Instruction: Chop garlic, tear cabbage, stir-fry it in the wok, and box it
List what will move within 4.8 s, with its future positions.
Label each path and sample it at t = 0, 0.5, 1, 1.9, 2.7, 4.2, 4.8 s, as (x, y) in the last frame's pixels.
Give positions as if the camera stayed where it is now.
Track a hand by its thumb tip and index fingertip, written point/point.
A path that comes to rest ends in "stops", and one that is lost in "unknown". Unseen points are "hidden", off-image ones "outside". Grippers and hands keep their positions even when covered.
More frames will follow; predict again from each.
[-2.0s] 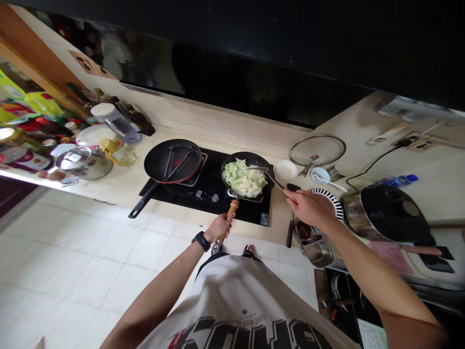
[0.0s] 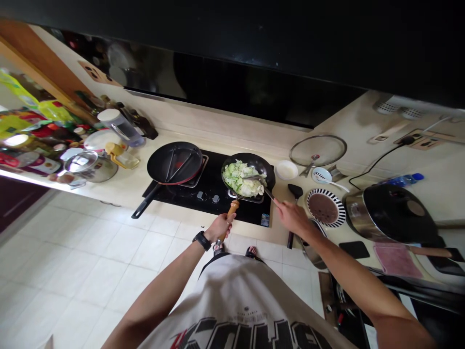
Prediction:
metal spatula with wooden handle: (266, 189) (275, 182) (270, 187) (272, 172) (260, 190) (269, 189) (265, 181)
right hand: (280, 209)/(275, 200) (290, 196)/(285, 192) (281, 202)/(276, 196) (277, 180)/(276, 183) (272, 210)/(268, 200) (282, 204)/(278, 198) (267, 179)/(270, 185)

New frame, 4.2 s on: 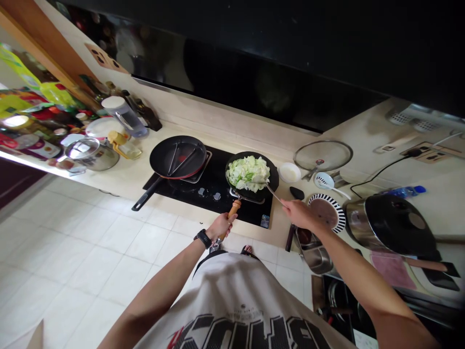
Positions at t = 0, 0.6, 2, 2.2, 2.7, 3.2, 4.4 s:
metal spatula with wooden handle: (272, 191) (268, 182) (282, 176) (277, 172) (268, 178) (268, 196) (269, 182)
right hand: (285, 207)/(280, 200) (270, 181)/(273, 187) (292, 192)/(287, 188) (281, 179)/(279, 181) (268, 183)/(267, 186) (285, 221)/(280, 211) (271, 183)/(270, 189)

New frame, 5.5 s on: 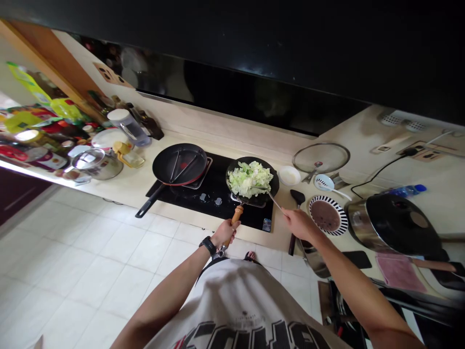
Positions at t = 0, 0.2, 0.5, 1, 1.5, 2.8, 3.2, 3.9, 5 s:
metal spatula with wooden handle: (272, 198) (281, 178) (272, 188) (258, 195) (274, 200) (256, 193) (256, 191) (266, 197) (270, 183)
right hand: (285, 215)/(280, 209) (288, 195)/(284, 195) (273, 189)/(276, 194) (263, 209)/(261, 204) (290, 220)/(284, 216) (266, 206)/(262, 199) (264, 202)/(262, 195) (281, 213)/(275, 207) (273, 184)/(275, 187)

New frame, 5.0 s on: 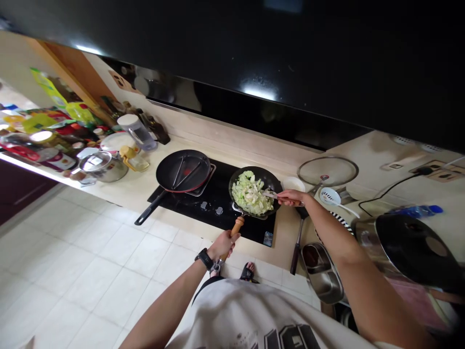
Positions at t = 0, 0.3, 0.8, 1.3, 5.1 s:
metal spatula with wooden handle: (273, 195) (270, 203) (276, 218) (265, 208) hidden
right hand: (276, 196)/(278, 199) (271, 207)/(270, 210) (291, 241)/(285, 230) (276, 226)/(273, 218) unknown

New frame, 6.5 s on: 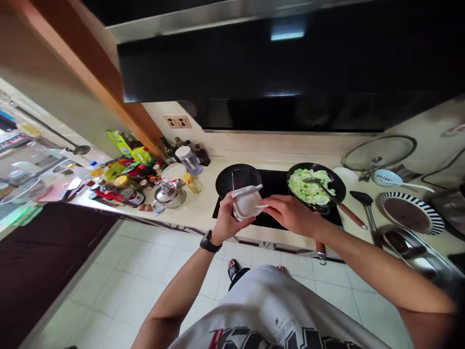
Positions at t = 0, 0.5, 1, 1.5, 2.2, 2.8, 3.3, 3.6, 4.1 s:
small white salt box with flip lid: (246, 203) (285, 210) (295, 210) (296, 208) (297, 189) (280, 185) (282, 186) (289, 189) (299, 196)
small white plastic spoon: (261, 207) (334, 217) (331, 210) (325, 211) (325, 190) (332, 175) (325, 178) (346, 171) (324, 196)
left hand: (253, 218)/(237, 200) (312, 233)/(296, 210) (318, 230)/(310, 210) (313, 222)/(308, 204) (311, 204)/(299, 186) (294, 196)/(284, 180) (297, 198)/(287, 182) (302, 201)/(293, 185) (312, 207)/(306, 191)
right hand: (266, 209)/(261, 206) (345, 218)/(343, 229) (334, 208)/(336, 211) (331, 211)/(332, 214) (344, 188)/(345, 188) (340, 176)/(338, 178) (333, 185)/(328, 187) (357, 174)/(352, 177) (328, 198)/(326, 201)

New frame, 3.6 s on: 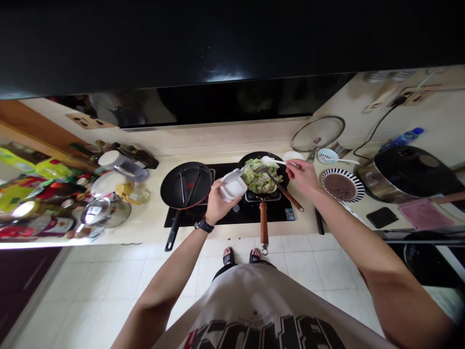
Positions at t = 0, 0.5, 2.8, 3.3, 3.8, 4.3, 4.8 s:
metal spatula with wooden handle: (283, 191) (283, 191) (283, 191) (283, 191) (257, 184) (301, 184) hidden
small white salt box with flip lid: (232, 185) (240, 192) hidden hidden hidden (75, 209) (75, 209)
small white plastic spoon: (275, 162) (249, 194) hidden hidden hidden hidden hidden
left hand: (238, 199)/(225, 185) (244, 204)/(233, 191) unknown
right hand: (283, 165)/(281, 166) (252, 195)/(253, 198) unknown

